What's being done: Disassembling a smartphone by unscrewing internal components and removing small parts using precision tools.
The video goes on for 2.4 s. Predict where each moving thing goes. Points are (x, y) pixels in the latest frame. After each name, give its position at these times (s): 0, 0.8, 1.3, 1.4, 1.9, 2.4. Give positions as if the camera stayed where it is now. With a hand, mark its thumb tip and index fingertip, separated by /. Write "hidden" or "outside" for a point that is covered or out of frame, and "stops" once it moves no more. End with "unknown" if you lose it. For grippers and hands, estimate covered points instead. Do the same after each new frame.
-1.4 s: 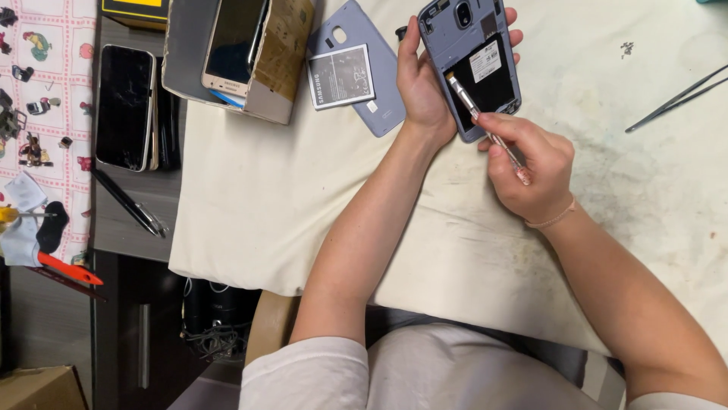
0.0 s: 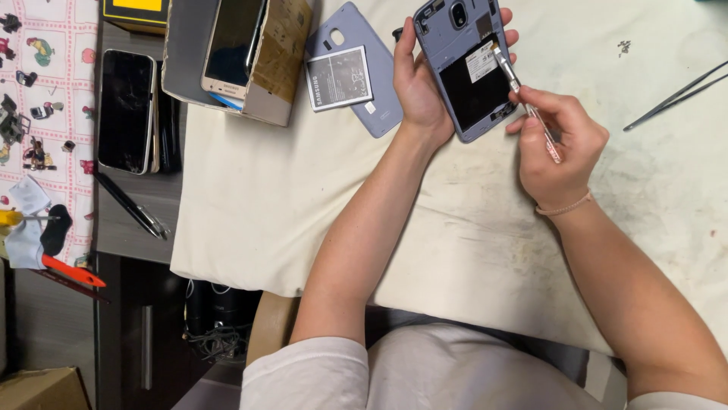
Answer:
small brush with clear handle: (527, 104) (506, 121) (494, 137) (494, 133) (520, 113) (530, 105)
right hand: (533, 115)/(523, 95) (510, 135)/(497, 120) (501, 139)/(488, 126) (503, 139)/(488, 126) (527, 120)/(516, 105) (539, 115)/(528, 96)

